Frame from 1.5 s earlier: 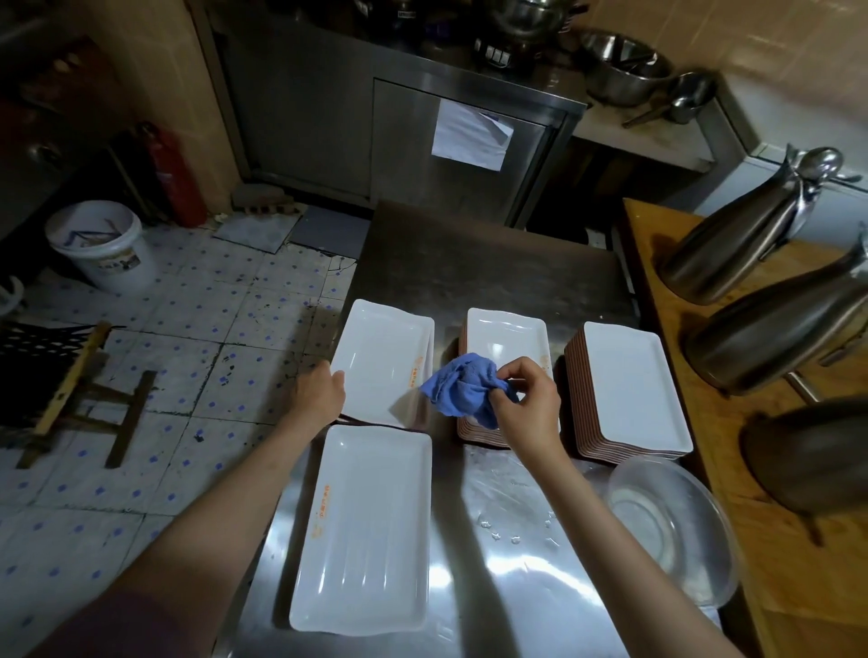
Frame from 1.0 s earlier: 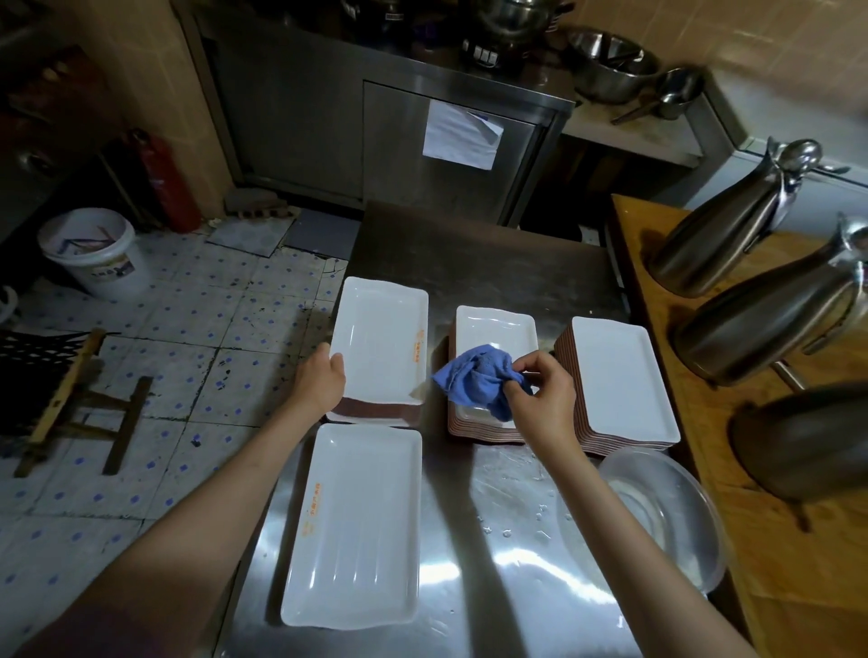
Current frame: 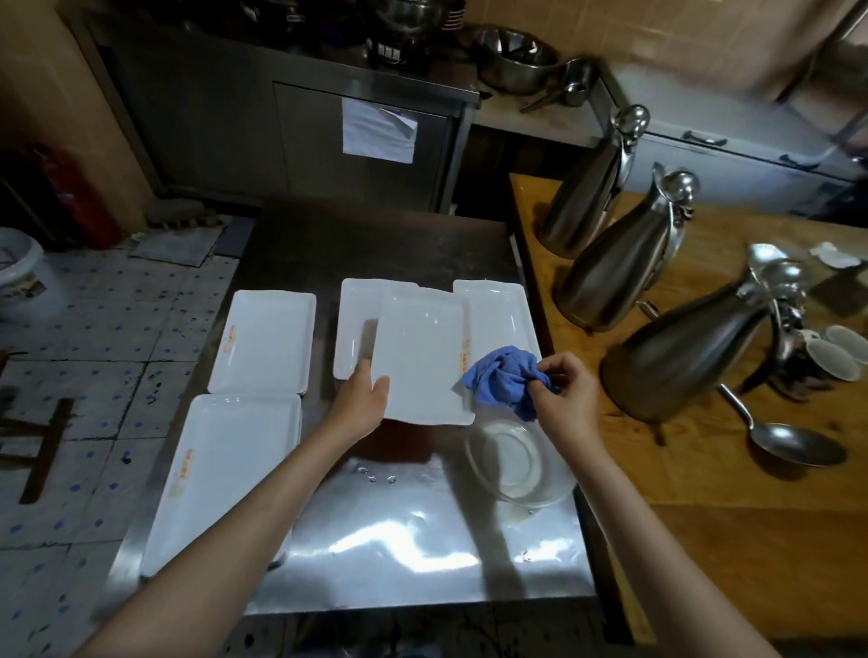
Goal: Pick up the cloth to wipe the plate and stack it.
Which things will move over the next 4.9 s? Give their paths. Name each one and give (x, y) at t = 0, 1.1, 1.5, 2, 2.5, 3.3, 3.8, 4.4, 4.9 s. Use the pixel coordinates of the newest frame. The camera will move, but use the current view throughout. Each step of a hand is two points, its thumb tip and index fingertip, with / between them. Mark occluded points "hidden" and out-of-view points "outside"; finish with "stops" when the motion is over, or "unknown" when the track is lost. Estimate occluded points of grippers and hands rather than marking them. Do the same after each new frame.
blue cloth: (506, 379) (566, 403) (570, 406) (569, 413) (542, 418) (567, 352) (551, 340) (506, 381) (499, 430)
white rectangular plate: (425, 355) (496, 374) (525, 368) (512, 353) (506, 355) (532, 390) (536, 401) (532, 394) (524, 372)
left hand: (384, 375)/(380, 374) (448, 391)/(440, 379) (469, 399)/(474, 381) (467, 372)/(460, 370) (471, 379)/(465, 364) (488, 403)/(490, 384) (492, 407)/(497, 388) (493, 396)/(493, 387) (480, 385)/(482, 401)
right hand: (536, 380)/(534, 373) (596, 404)/(596, 399) (600, 410)/(600, 403) (596, 417)/(597, 410) (546, 425)/(548, 415) (577, 348)/(581, 338) (567, 334)/(571, 320) (519, 375)/(515, 359) (510, 423)/(500, 409)

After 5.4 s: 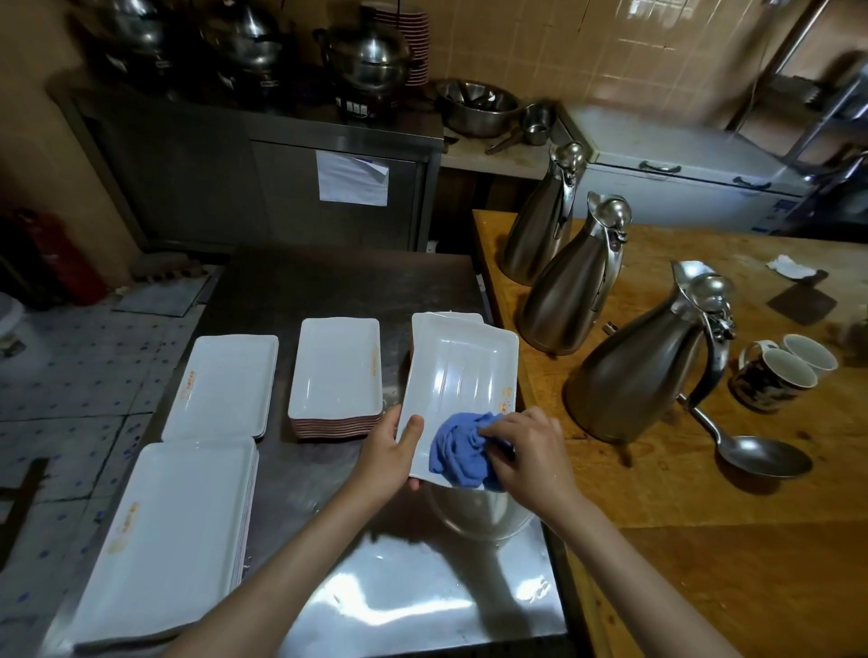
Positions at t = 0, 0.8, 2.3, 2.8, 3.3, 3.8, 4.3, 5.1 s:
blue cloth: (464, 449) (483, 419) (508, 456) (491, 479) (494, 469) (462, 434) (451, 438) (468, 356)
white rectangular plate: (460, 399) (438, 388) (401, 409) (400, 413) (400, 413) (410, 407) (422, 404) (439, 414)
left hand: (420, 412)/(421, 401) (399, 403)/(403, 403) (361, 417)/(368, 418) (361, 421)/(369, 418) (361, 422)/(368, 424) (376, 422)/(379, 419) (383, 422)/(391, 417) (391, 426)/(401, 422)
right hand: (486, 449)/(477, 435) (466, 423)/(470, 404) (495, 448)/(494, 474) (495, 446)/(484, 475) (493, 442)/(490, 448) (453, 446)/(465, 425) (469, 452)/(457, 428) (481, 356)/(485, 339)

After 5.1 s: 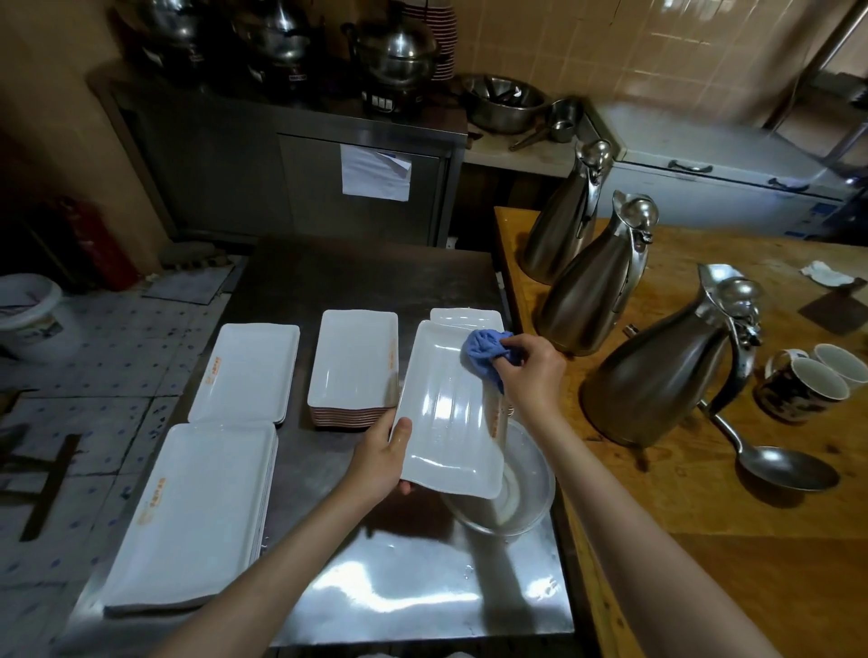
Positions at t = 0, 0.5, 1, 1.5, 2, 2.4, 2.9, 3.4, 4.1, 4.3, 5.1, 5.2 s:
blue cloth: (486, 353) (443, 370) (413, 431) (385, 444) (317, 429) (271, 444) (253, 455) (250, 456) (270, 413) (278, 400) (281, 391) (280, 391)
white rectangular plate: (454, 408) (458, 417) (424, 394) (381, 399) (277, 425) (227, 465) (199, 497) (197, 510) stops
left hand: (406, 418)/(416, 415) (407, 417)/(418, 416) (387, 411)/(396, 409) (344, 423)/(350, 419) (244, 458)/(237, 436) (185, 502)/(181, 482) (155, 527)/(150, 509) (158, 536)/(127, 515) (190, 412)/(180, 397) (201, 393)/(188, 385) (194, 408)/(194, 400) (196, 402)/(191, 392)
right hand: (499, 353)/(503, 336) (457, 366)/(453, 355) (426, 433)/(418, 418) (406, 444)/(389, 434) (336, 431)/(324, 421) (290, 446)/(279, 437) (272, 455)/(258, 448) (267, 454)/(254, 446) (286, 415)/(274, 403) (291, 403)/(281, 389) (294, 395)/(285, 381) (295, 395)/(286, 383)

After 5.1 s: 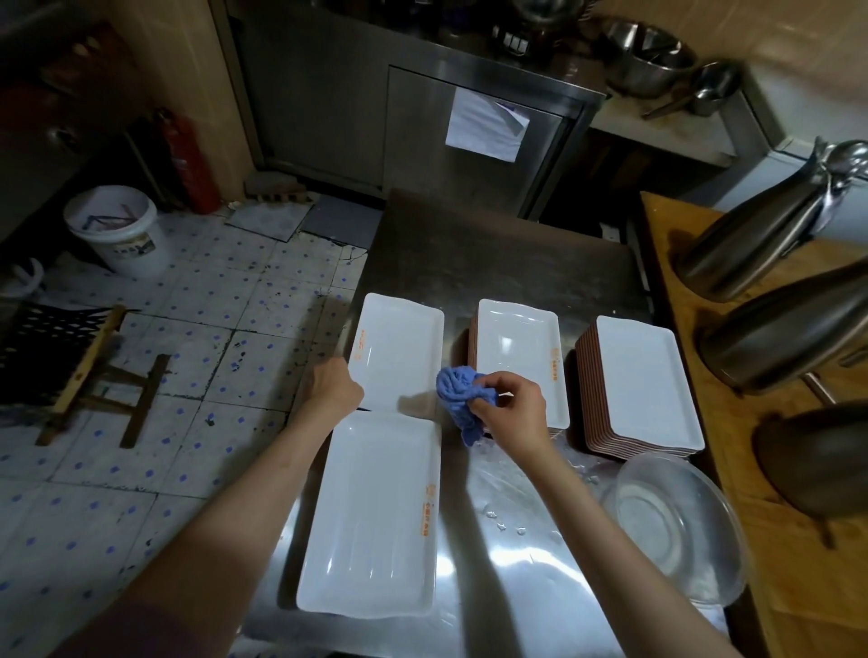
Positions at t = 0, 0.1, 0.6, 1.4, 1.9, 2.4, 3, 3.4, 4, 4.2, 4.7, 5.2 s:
blue cloth: (462, 397) (462, 398) (476, 400) (573, 405) (668, 439) (722, 466) (749, 491) (744, 496) (723, 486) (706, 489) (715, 456) (759, 401)
white rectangular plate: (397, 353) (397, 352) (398, 353) (490, 360) (569, 395) (621, 420) (679, 433) (705, 436) (671, 420) (670, 418) (680, 432) (702, 461)
left hand: (346, 387)/(342, 377) (349, 382)/(340, 367) (359, 361)/(349, 359) (444, 368)/(446, 363) (536, 419)/(517, 393) (585, 443)/(567, 418) (626, 452)/(613, 430) (643, 454)/(637, 437) (628, 440)/(615, 416) (631, 441)/(616, 422) (637, 454)/(627, 436) (653, 474)/(649, 458)
right hand: (473, 403)/(472, 390) (473, 403)/(474, 392) (486, 405)/(485, 394) (584, 415)/(588, 402) (677, 448)/(686, 436) (731, 471)/(739, 460) (759, 495)/(766, 484) (753, 500)/(762, 490) (736, 506)/(730, 484) (703, 517)/(702, 489) (713, 489)/(712, 470) (752, 421)/(755, 406)

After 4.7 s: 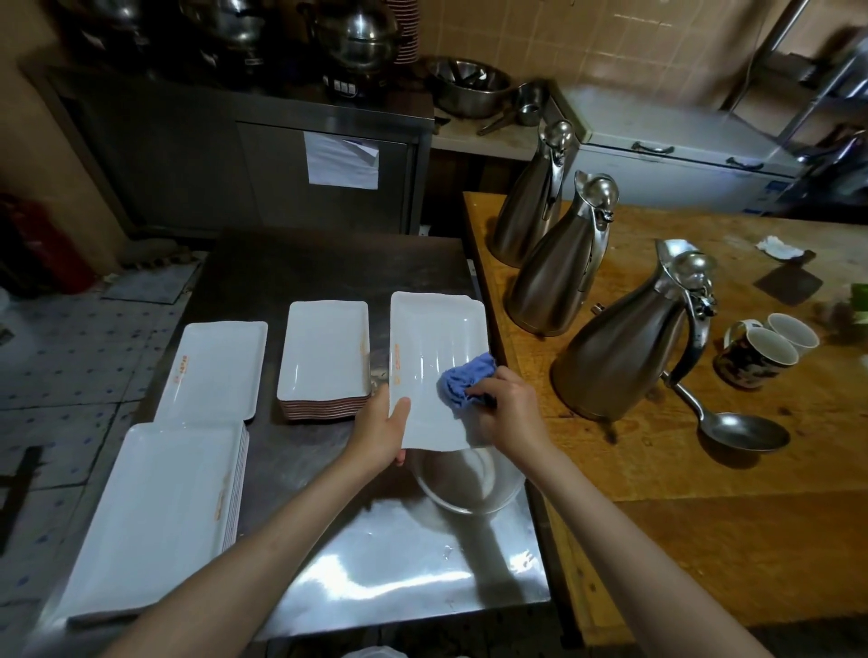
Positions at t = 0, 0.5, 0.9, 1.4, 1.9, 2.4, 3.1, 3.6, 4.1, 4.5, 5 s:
blue cloth: (467, 381) (485, 327) (472, 324) (465, 326) (441, 331) (412, 368) (408, 425) (416, 424) (421, 424) (443, 400) (449, 365)
white rectangular plate: (439, 369) (452, 387) (441, 382) (441, 389) (448, 402) (434, 389) (421, 366) (419, 365) (410, 367) (417, 374) (417, 395)
left hand: (403, 396)/(404, 385) (409, 407)/(416, 397) (397, 401)/(402, 387) (397, 405)/(407, 390) (405, 410)/(411, 395) (411, 412)/(401, 389) (400, 405)/(384, 387) (392, 408)/(375, 380) (392, 413)/(377, 386) (392, 419)/(376, 388) (393, 433)/(381, 400)
right hand: (470, 409)/(467, 393) (483, 344)/(485, 332) (480, 344)/(474, 325) (479, 329)/(478, 302) (457, 327)/(460, 311) (428, 360)/(424, 350) (432, 416)/(426, 421) (433, 415)/(419, 384) (425, 446)/(418, 419) (443, 436)/(432, 402) (448, 383)/(444, 351)

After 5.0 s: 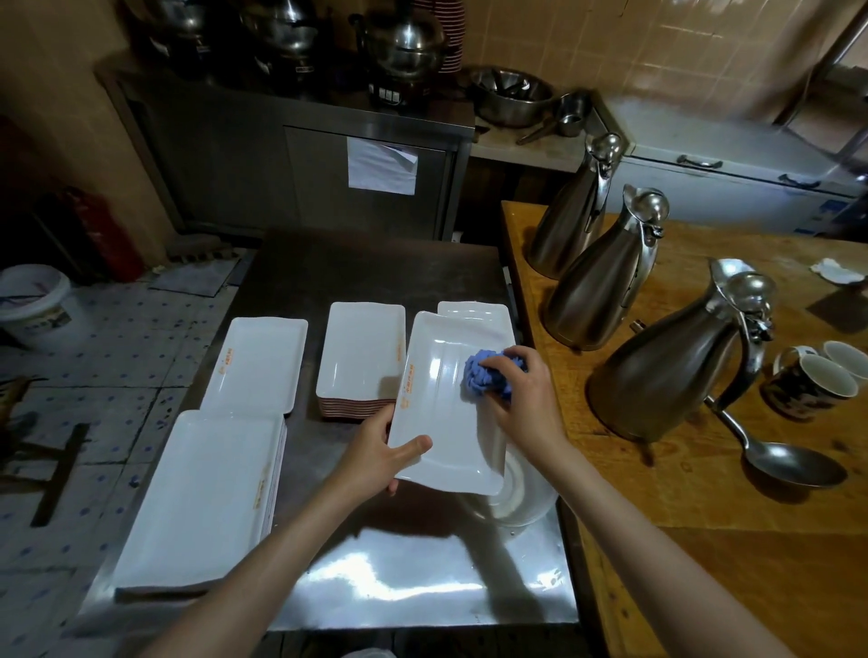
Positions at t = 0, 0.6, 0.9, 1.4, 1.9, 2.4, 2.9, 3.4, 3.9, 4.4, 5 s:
blue cloth: (488, 374) (475, 342) (455, 365) (344, 411) (280, 438) (272, 439) (277, 433) (279, 414) (278, 367) (290, 358) (316, 354)
white rectangular plate: (453, 402) (438, 405) (403, 399) (295, 436) (223, 480) (214, 491) (221, 490) (211, 494) stops
white rectangular plate: (256, 365) (256, 365) (256, 365) (256, 365) (256, 365) (256, 365) (256, 365) (256, 365) (256, 365) (258, 362) (255, 347)
left hand: (429, 438)/(418, 405) (415, 441)/(403, 408) (378, 428)/(368, 402) (259, 468)/(257, 444) (174, 520)/(179, 498) (169, 528)/(157, 513) (178, 519)/(140, 497) (186, 462)/(166, 448) (208, 385)/(203, 380) (228, 386)/(221, 388) (217, 363)/(220, 366)
right hand: (486, 392)/(484, 360) (481, 359)/(478, 337) (453, 376)/(454, 361) (346, 422)/(342, 406) (277, 444)/(275, 428) (266, 441)/(270, 427) (272, 434)/(272, 418) (276, 416)/(275, 401) (275, 368)/(277, 354) (288, 363)/(291, 349) (315, 355)/(315, 343)

